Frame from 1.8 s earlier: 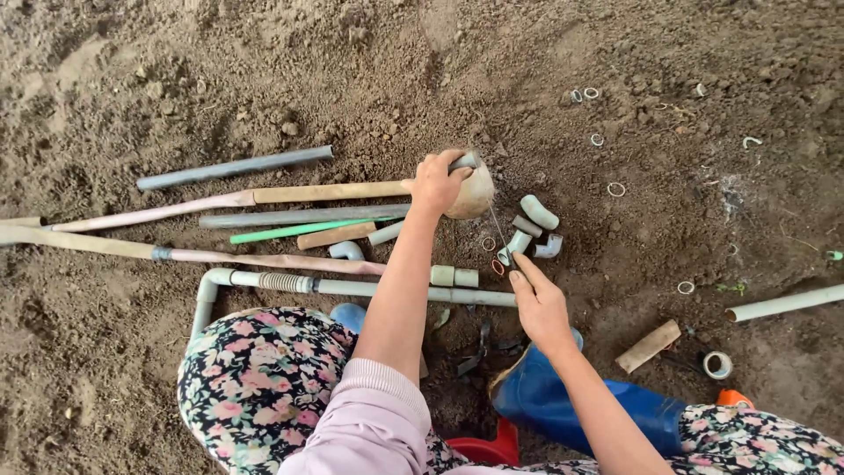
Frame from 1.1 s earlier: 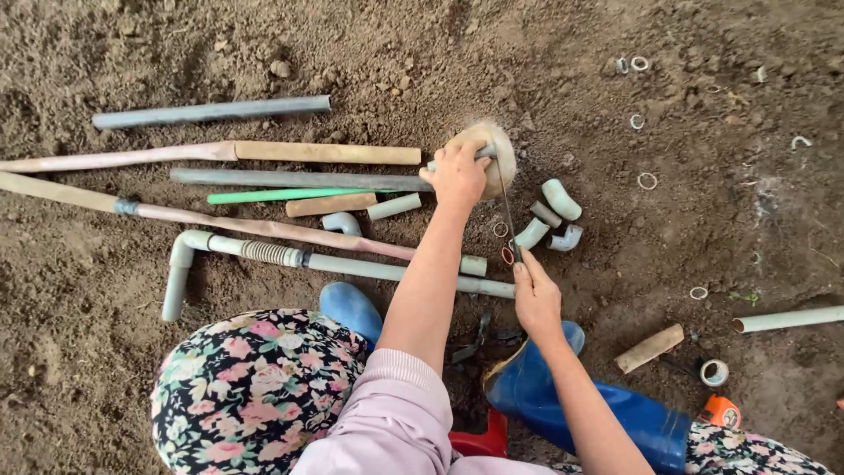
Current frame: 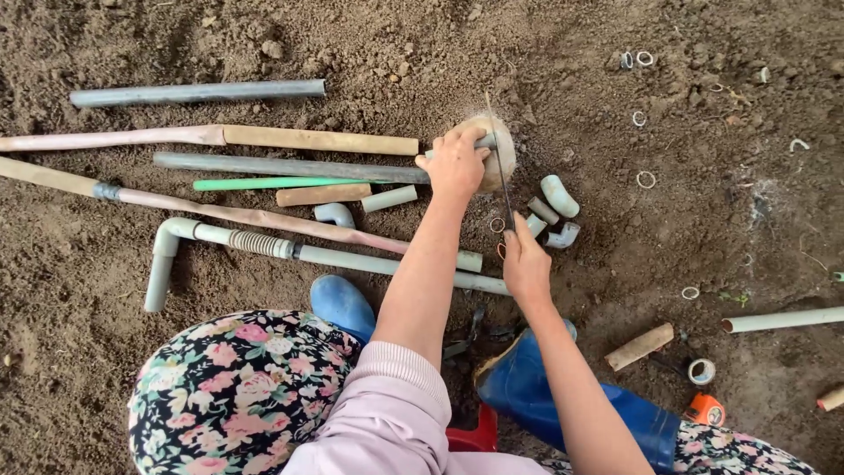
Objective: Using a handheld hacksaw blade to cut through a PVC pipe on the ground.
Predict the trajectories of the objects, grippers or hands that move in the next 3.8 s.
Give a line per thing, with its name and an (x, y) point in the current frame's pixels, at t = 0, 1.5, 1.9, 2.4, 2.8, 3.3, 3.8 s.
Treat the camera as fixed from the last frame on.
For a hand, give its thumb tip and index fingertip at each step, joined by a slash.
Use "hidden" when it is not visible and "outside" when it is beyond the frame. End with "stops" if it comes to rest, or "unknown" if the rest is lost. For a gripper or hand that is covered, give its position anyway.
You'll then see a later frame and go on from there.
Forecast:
hacksaw blade: (500, 165) (495, 123) (501, 158) (497, 141) (496, 133) (499, 168) (492, 116)
right hand: (511, 234)/(514, 214) (502, 188)/(507, 172) (508, 232)/(512, 211) (507, 208)/(509, 188) (506, 204)/(508, 182) (508, 237)/(513, 218) (502, 184)/(507, 166)

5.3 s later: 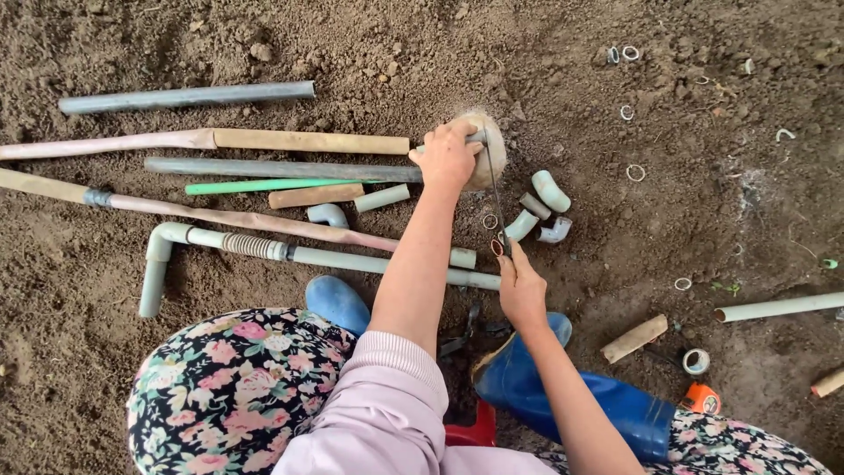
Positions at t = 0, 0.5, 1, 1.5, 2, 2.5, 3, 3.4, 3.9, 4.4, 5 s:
hacksaw blade: (494, 189) (482, 104) (487, 107) (496, 189) (482, 101) (495, 186) (483, 103) (495, 181) (483, 100) (494, 180) (479, 96)
right hand: (506, 262)/(512, 241) (492, 172)/(497, 155) (493, 180)/(500, 159) (514, 256)/(514, 243) (496, 165)/(499, 155) (508, 257)/(512, 241) (496, 165)/(497, 154) (508, 250)/(511, 234) (494, 164)/(499, 152) (504, 250)/(510, 236) (494, 159)/(500, 150)

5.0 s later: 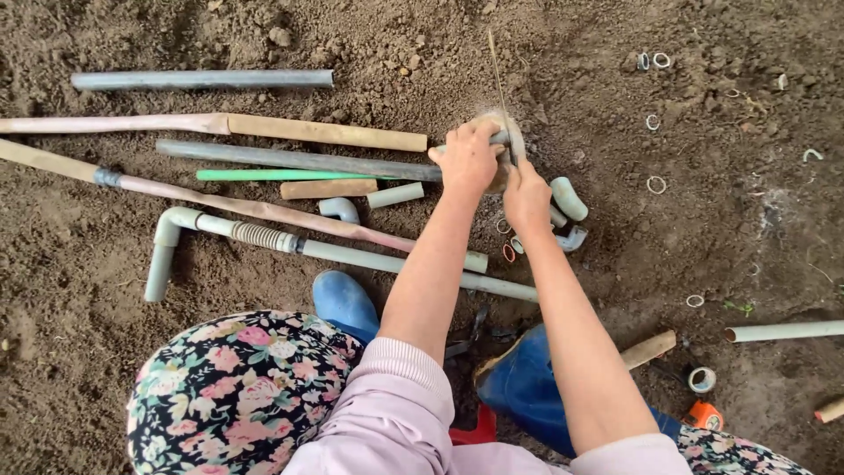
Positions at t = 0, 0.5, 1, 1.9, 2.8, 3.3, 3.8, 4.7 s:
hacksaw blade: (501, 99) (513, 181) (503, 102) (508, 121) (509, 155) (509, 129) (511, 167) (514, 117)
right hand: (512, 165)/(519, 155) (517, 252)/(519, 239) (510, 170)/(515, 158) (513, 188)/(519, 177) (527, 222)/(522, 211) (519, 194)/(520, 181) (524, 237)/(525, 223) (517, 189)/(520, 173)

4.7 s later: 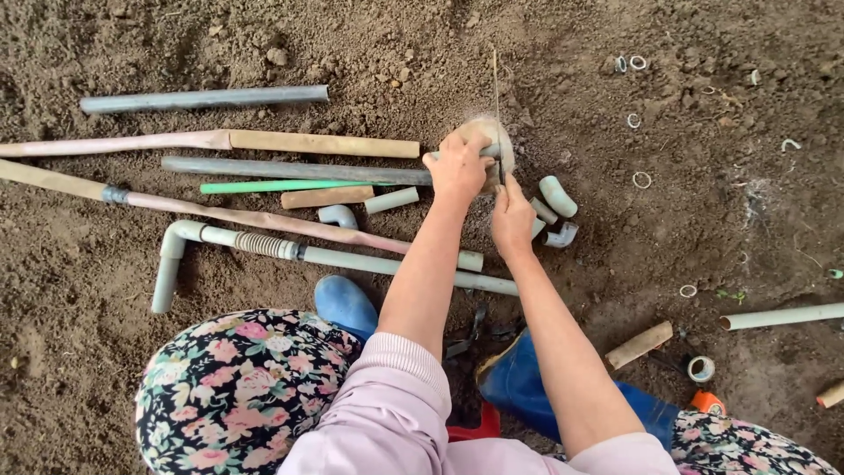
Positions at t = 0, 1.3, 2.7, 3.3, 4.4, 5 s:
hacksaw blade: (498, 119) (492, 127) (495, 124) (502, 158) (507, 193) (505, 189)
left hand: (489, 158)/(487, 145) (486, 153)/(482, 138) (485, 150)/(479, 139) (482, 152)/(478, 139) (489, 155)/(484, 142) (478, 150)/(476, 132)
right hand: (505, 187)/(508, 172) (504, 191)/(508, 177) (506, 185)/(511, 174) (511, 218)/(513, 203) (513, 254)/(517, 237) (520, 246)/(518, 237)

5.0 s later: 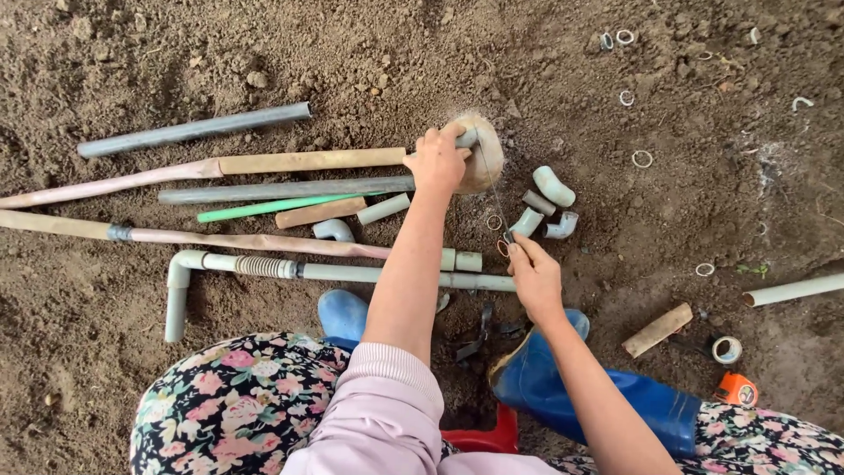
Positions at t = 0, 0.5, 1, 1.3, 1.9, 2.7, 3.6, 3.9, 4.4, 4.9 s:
hacksaw blade: (494, 187) (476, 123) (480, 128) (481, 139) (498, 203) (580, 187) (565, 192) (542, 158) (511, 159) (497, 146)
short gray PVC pipe: (460, 141) (463, 145) (466, 148) (465, 148) (466, 156) (527, 161) (511, 161) (510, 159) (478, 156) (474, 141)
left hand: (466, 150)/(461, 132) (472, 152)/(465, 137) (476, 153)/(467, 141) (477, 152)/(467, 140) (466, 166)/(464, 147) (516, 170)/(515, 150) (500, 177)/(493, 162) (508, 179)/(500, 159) (481, 169)/(478, 151) (485, 148)/(477, 135)
right hand: (516, 244)/(514, 235) (497, 181)/(500, 172) (496, 194)/(499, 183) (501, 204)/(501, 193) (518, 248)/(515, 237) (579, 302)/(573, 262) (578, 314)/(576, 267) (577, 268)/(574, 234) (529, 233)/(524, 218) (517, 214)/(513, 204)

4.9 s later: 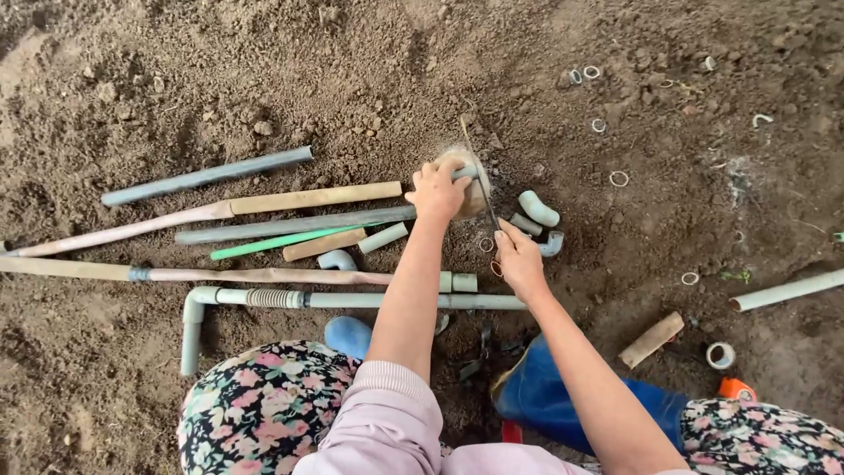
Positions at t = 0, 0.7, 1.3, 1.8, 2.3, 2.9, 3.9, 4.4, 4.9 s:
hacksaw blade: (479, 175) (477, 172) (485, 202) (468, 149) (484, 203) (471, 161) (467, 147) (467, 153) (485, 211)
right hand: (502, 233)/(499, 224) (502, 222)/(498, 212) (508, 259)/(506, 246) (487, 201)/(485, 189) (506, 259)/(505, 244) (491, 218)/(489, 205) (484, 199)/(484, 189) (486, 207)/(488, 195) (502, 269)/(506, 254)

